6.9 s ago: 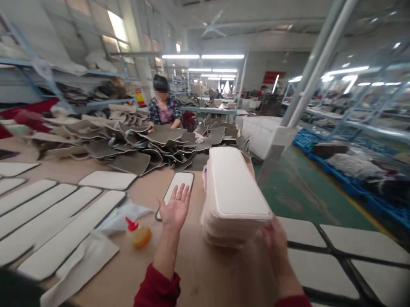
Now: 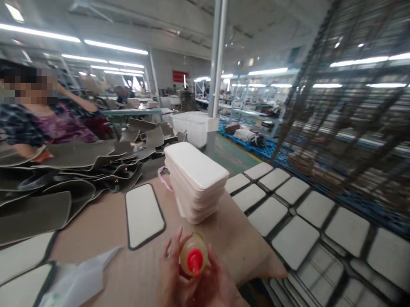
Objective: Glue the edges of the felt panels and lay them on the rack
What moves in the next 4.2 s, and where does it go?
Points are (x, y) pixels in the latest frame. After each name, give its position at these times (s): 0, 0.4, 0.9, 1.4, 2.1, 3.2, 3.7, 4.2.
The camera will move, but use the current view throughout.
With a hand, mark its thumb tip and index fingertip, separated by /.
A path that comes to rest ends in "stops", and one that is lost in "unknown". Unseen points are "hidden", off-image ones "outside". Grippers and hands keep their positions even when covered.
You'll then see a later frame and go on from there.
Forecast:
glue squeeze bottle with red nozzle: (193, 254) (222, 255) (237, 227) (261, 213) (271, 209) (239, 155) (224, 142) (216, 144)
left hand: (197, 258)/(178, 227) (224, 266)/(216, 225) (234, 257)/(215, 218) (269, 219)/(251, 205) (278, 215)/(263, 198) unknown
right hand: (208, 240)/(184, 255) (232, 241)/(214, 240) (242, 222)/(235, 220) (277, 215)/(259, 213) (286, 204)/(267, 204) (251, 152)/(240, 152) (231, 140)/(223, 139) (221, 140)/(215, 141)

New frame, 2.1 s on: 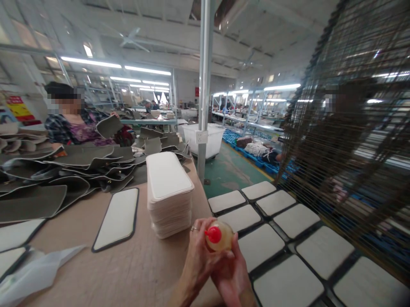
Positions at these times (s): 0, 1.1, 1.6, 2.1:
glue squeeze bottle with red nozzle: (219, 236) (212, 170) (202, 155) (193, 157)
stack of beige-edged felt panels: (169, 193) hidden hidden (185, 189)
right hand: (233, 233)/(217, 230) (223, 169)/(216, 167) (207, 154)/(202, 153) (197, 153)/(194, 154)

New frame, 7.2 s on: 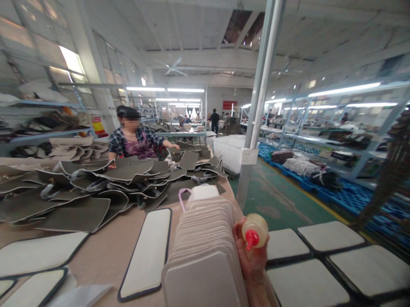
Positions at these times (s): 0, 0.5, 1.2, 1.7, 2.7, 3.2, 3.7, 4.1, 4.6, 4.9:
glue squeeze bottle with red nozzle: (254, 231) (304, 262) outside outside hidden hidden hidden hidden hidden hidden
right hand: (268, 233)/(251, 220) (333, 279)/(302, 247) outside/(385, 279) unknown

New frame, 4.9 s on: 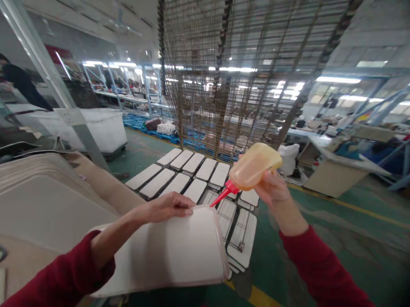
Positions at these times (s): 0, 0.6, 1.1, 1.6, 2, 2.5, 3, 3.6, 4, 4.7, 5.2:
glue squeeze bottle with red nozzle: (254, 167) (245, 165) (225, 169) (219, 173) (222, 176) (224, 182) (225, 187) (227, 188) (228, 188) (232, 186) (226, 182)
white felt panel with beige edge: (163, 249) (158, 274) outside outside outside outside (98, 304) (92, 301) (91, 299) (98, 286) (116, 263)
left hand: (196, 214)/(197, 219) (198, 220)/(195, 228) (172, 233)/(173, 245) (156, 234)/(157, 247) (154, 223)/(160, 229) (152, 218)/(157, 225) (147, 217)/(151, 224) (139, 214)/(150, 215) (134, 212)/(143, 210) (128, 204)/(135, 203) (131, 201)/(131, 199)
right hand: (265, 172)/(256, 155) (258, 170)/(244, 154) (235, 177)/(222, 152) (228, 180)/(218, 155) (230, 183)/(222, 160) (233, 189)/(220, 161) (233, 195)/(218, 165) (236, 196)/(220, 170) (237, 195)/(223, 170) (236, 193)/(236, 168) (227, 187)/(234, 171)

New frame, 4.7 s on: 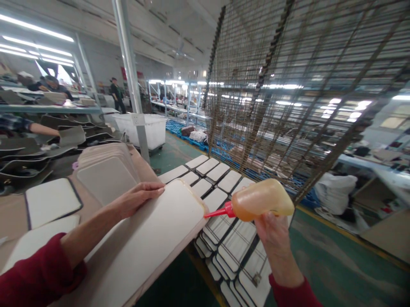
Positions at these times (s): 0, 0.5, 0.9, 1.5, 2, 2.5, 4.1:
glue squeeze bottle with red nozzle: (261, 200) (255, 195) (245, 188) (236, 185) (238, 186) (243, 189) (255, 201)
white felt panel with beige edge: (138, 247) (151, 236) (153, 235) (154, 234) (158, 233) (163, 231) (176, 216)
left hand: (168, 191)/(171, 192) (170, 189)/(168, 188) (168, 188)/(166, 188) (163, 184)/(164, 183) (169, 181)/(166, 181) (174, 178)/(171, 178) (179, 169)/(182, 166)
right hand: (265, 208)/(267, 184) (256, 200)/(265, 186) (246, 192)/(254, 181) (237, 189)/(243, 178) (241, 189)/(243, 176) (247, 193)/(245, 175) (262, 208)/(256, 183)

